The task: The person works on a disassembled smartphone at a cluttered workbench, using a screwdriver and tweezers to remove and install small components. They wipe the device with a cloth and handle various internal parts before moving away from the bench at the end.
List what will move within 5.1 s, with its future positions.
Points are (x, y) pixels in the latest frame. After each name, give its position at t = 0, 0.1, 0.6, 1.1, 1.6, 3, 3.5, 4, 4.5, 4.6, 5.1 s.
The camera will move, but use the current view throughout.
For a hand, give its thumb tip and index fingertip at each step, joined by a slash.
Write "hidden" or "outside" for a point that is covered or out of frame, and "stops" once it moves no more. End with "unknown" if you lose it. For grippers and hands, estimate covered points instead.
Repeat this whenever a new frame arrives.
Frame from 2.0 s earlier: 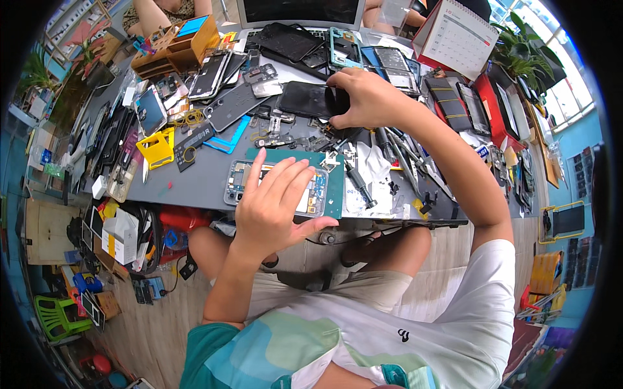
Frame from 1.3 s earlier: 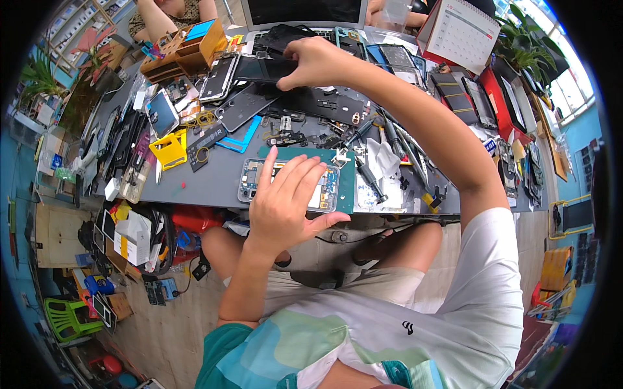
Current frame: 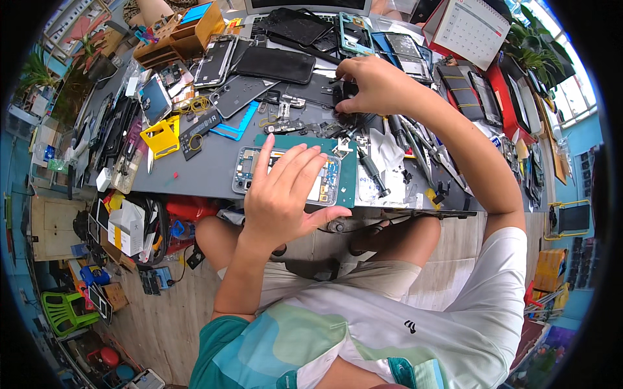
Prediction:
dark gray phone back cover: (324, 91) (325, 90) (335, 81) (342, 82) stops
blue, red and white glue tube: hidden hidden (437, 127) (437, 127) (437, 127) (425, 138) (445, 118) (379, 254) (331, 230) (321, 225) (272, 199)
small white glue cap: hidden hidden hidden hidden hidden (456, 171) (490, 160) (413, 257) (351, 178) (347, 173) (350, 201)
disassembled smartphone: (286, 176) (286, 176) (286, 176) (286, 176) (286, 176) (286, 176) (286, 176) (286, 176) (286, 176) (290, 169) (294, 189)
left hand: (349, 214)/(321, 157) (350, 212)/(320, 156) (349, 210)/(320, 155) (348, 210)/(321, 158) (352, 214)/(316, 173) (341, 218)/(304, 171) (339, 215)/(305, 158) (384, 254)/(398, 228) (315, 203)/(303, 175) (310, 203)/(300, 174) (301, 221)/(301, 196)
right hand: (343, 107)/(342, 75) (349, 103)/(346, 72) (357, 93)/(354, 64) (368, 120)/(359, 97) (395, 162)/(384, 140) (445, 168)/(456, 156) (478, 149)/(486, 143) (410, 264)/(423, 247) (356, 189)/(356, 174) (353, 183)/(353, 169) (353, 210)/(354, 196)

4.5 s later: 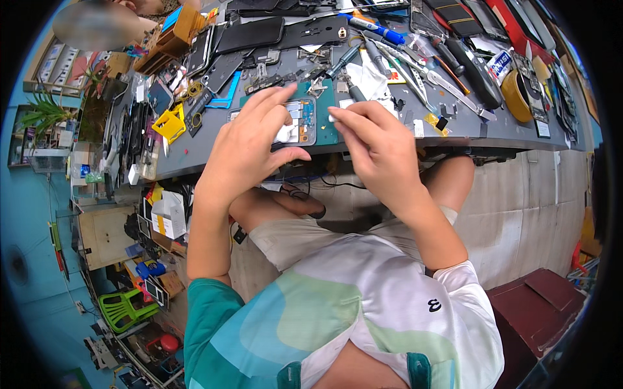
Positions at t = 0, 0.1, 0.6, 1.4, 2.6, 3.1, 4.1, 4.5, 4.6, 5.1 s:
blue, red and white glue tube: (338, 180) (327, 176) (278, 159) (264, 162) (270, 160) (275, 160) (281, 160) (275, 151) (272, 151) (303, 164)
small white glue cap: (332, 118) (328, 114) (337, 142) (335, 132) (334, 131) (334, 131) (335, 127) (355, 133) (355, 135) (349, 136)
disassembled smartphone: (274, 124) (274, 123) (281, 141) (279, 141) (279, 141) (280, 142) (281, 142) (280, 135) stops
left hand: (306, 151)/(283, 125) (303, 152)/(283, 125) (296, 171)/(285, 146) (296, 178)/(276, 149) (294, 174)/(276, 148) (294, 172)/(287, 144) (292, 174)/(282, 148) (300, 171)/(277, 144) (307, 169)/(277, 141) (316, 172)/(299, 143)
right hand: (342, 128)/(335, 112) (339, 123)/(332, 109) (344, 152)/(339, 136) (342, 141)/(338, 124) (337, 140)/(336, 126) (338, 137)/(336, 127) (338, 132)/(336, 123) (357, 137)/(354, 124) (360, 141)/(356, 126) (347, 145)/(341, 130)

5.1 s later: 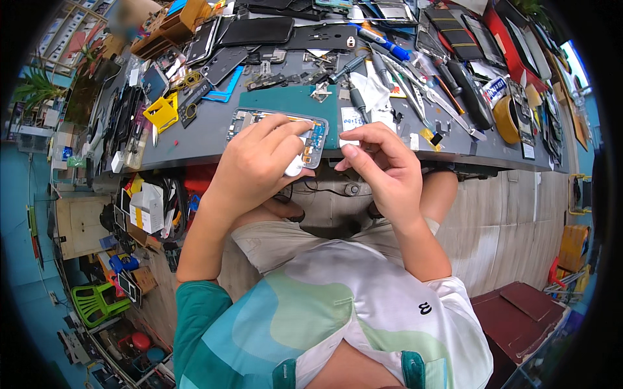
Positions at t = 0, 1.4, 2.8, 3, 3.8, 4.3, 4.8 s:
blue, red and white glue tube: (293, 166) (299, 177) (305, 185) (304, 186) (431, 79) stops
small white glue cap: (349, 143) (340, 172) (325, 183) (321, 187) (456, 116) (459, 124) (459, 124)
left hand: (311, 175)/(298, 145) (293, 169)/(293, 164) (299, 174)/(297, 167) (307, 185)/(315, 148) (311, 158)/(301, 116) (316, 157)/(302, 117) (316, 155)/(304, 117)
right hand: (347, 151)/(342, 136) (341, 178)/(331, 161) (324, 190)/(320, 171) (315, 194)/(316, 172) (437, 100)/(443, 86) (344, 124)/(346, 111) (344, 120)/(347, 109)

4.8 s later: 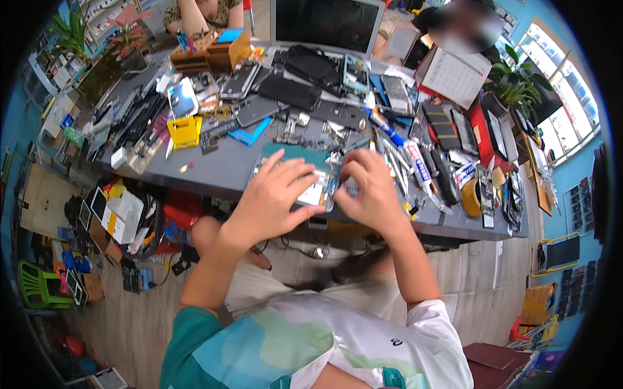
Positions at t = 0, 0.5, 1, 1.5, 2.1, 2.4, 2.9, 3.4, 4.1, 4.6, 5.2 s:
small silver metal bracket: hidden hidden hidden (343, 183) (317, 158) hidden hidden hidden hidden hidden hidden
right hand: (344, 186)/(350, 178) (344, 189)/(348, 176) (343, 190)/(347, 178) (351, 189)/(353, 177) (327, 164)/(327, 150) (353, 178)/(352, 168) (349, 186)/(349, 179) (350, 187)/(349, 180) (349, 185)/(349, 179) (351, 185)/(349, 179) (329, 153)/(325, 146)

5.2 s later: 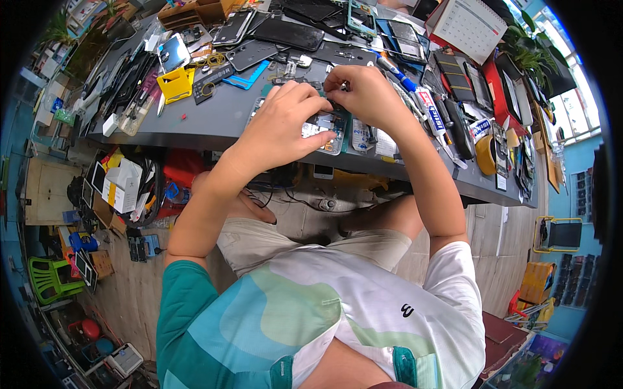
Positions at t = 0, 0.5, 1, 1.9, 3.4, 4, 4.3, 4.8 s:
gray precision screwdriver: (367, 124) (367, 124) (367, 124) (367, 124) (367, 124) (367, 124) (367, 124) (382, 114)
left hand: (327, 133)/(326, 111) (327, 129)/(322, 113) (326, 127)/(323, 111) (326, 130)/(323, 113) (333, 136)/(331, 126) (334, 129)/(334, 124) (331, 129)/(331, 123) (330, 129)/(328, 124)
right hand: (334, 95)/(330, 88) (348, 125)/(346, 116) (345, 121)/(345, 115) (342, 118)/(345, 113) (362, 115)/(366, 107) (389, 91)/(398, 85) (376, 107)/(388, 99) (380, 113)/(393, 109)

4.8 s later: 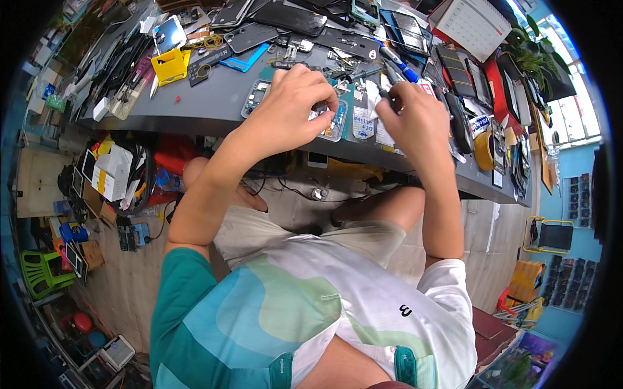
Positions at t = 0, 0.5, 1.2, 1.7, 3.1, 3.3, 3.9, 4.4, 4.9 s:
gray precision screwdriver: (391, 99) (369, 107) (366, 111) (347, 98) (366, 100) (375, 100) (392, 96) (406, 106) (407, 111)
left hand: (330, 115)/(328, 109) (330, 116)/(329, 112) (329, 117)/(329, 112) (329, 116)/(330, 106) (327, 119)/(331, 107) (331, 119)/(331, 109) (333, 114)/(332, 105) (336, 119)/(335, 111) (320, 72)/(312, 64)
right hand: (381, 102)/(395, 99) (366, 114)/(370, 102) (367, 115)/(367, 105) (340, 99)/(349, 89) (355, 110)/(355, 93) (359, 108)/(359, 90) (370, 104)/(374, 87) (379, 112)/(385, 96) (382, 117)/(387, 102)

